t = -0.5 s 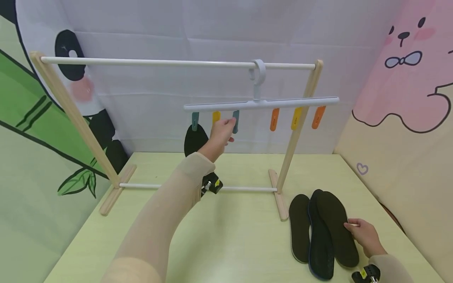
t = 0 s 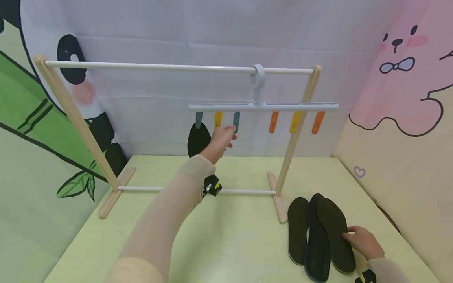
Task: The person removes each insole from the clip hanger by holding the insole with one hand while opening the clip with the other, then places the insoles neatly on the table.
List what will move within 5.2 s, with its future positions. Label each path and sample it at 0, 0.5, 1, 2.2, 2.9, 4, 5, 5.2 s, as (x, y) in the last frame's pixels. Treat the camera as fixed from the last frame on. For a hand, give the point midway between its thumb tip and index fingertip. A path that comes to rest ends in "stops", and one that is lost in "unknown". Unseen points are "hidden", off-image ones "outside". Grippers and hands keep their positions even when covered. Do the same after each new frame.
black insole: (199, 145) (199, 145) (210, 152) (222, 146) (224, 146) (209, 155) (203, 167) (200, 180)
left hand: (229, 128) (216, 136) (197, 131) (220, 118) (223, 123) (199, 122) (195, 119) (195, 119)

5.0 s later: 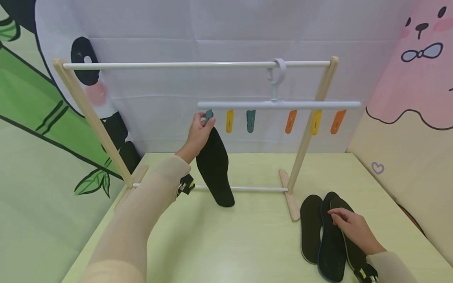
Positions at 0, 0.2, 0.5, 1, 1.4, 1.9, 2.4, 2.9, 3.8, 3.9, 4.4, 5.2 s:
black insole: (214, 166) (212, 179) (220, 168) (221, 177) (225, 178) (224, 176) (225, 180) (227, 183) (230, 186) stops
left hand: (205, 117) (206, 118) (207, 119) (207, 122) (210, 124) (210, 123) (212, 126) (213, 127) (214, 128) (213, 127) (210, 124) (211, 124)
right hand: (323, 213) (321, 213) (306, 210) (290, 207) (280, 204) (264, 201) (252, 199) (246, 194) (233, 193) stops

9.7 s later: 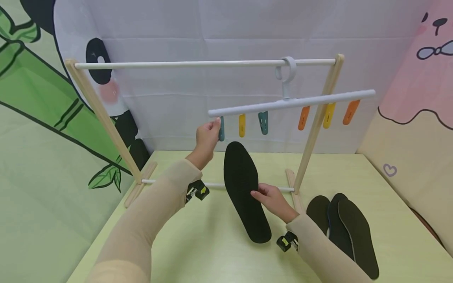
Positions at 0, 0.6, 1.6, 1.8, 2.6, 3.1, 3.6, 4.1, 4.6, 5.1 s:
black insole: (244, 191) (247, 190) (257, 191) (262, 192) (268, 193) (270, 193) (271, 195) (274, 195) (280, 194) (288, 193)
right hand: (245, 194) (247, 192) (258, 193) (262, 194) (267, 194) (269, 194) (271, 196) (273, 196) (279, 194) (287, 194)

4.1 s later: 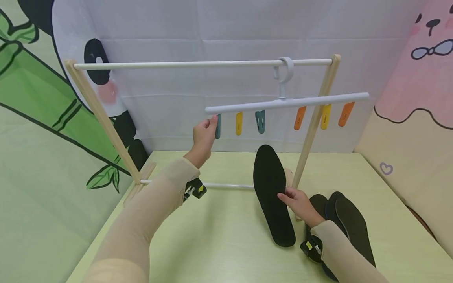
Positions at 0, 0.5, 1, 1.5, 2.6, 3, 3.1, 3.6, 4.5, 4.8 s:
black insole: (273, 194) (279, 193) (287, 192) (293, 192) (315, 192) (320, 195) (321, 196) (327, 198) (330, 203) (335, 207)
right hand: (272, 195) (278, 193) (286, 193) (292, 192) (313, 194) (320, 196) (321, 196) (326, 199) (330, 203) (334, 205)

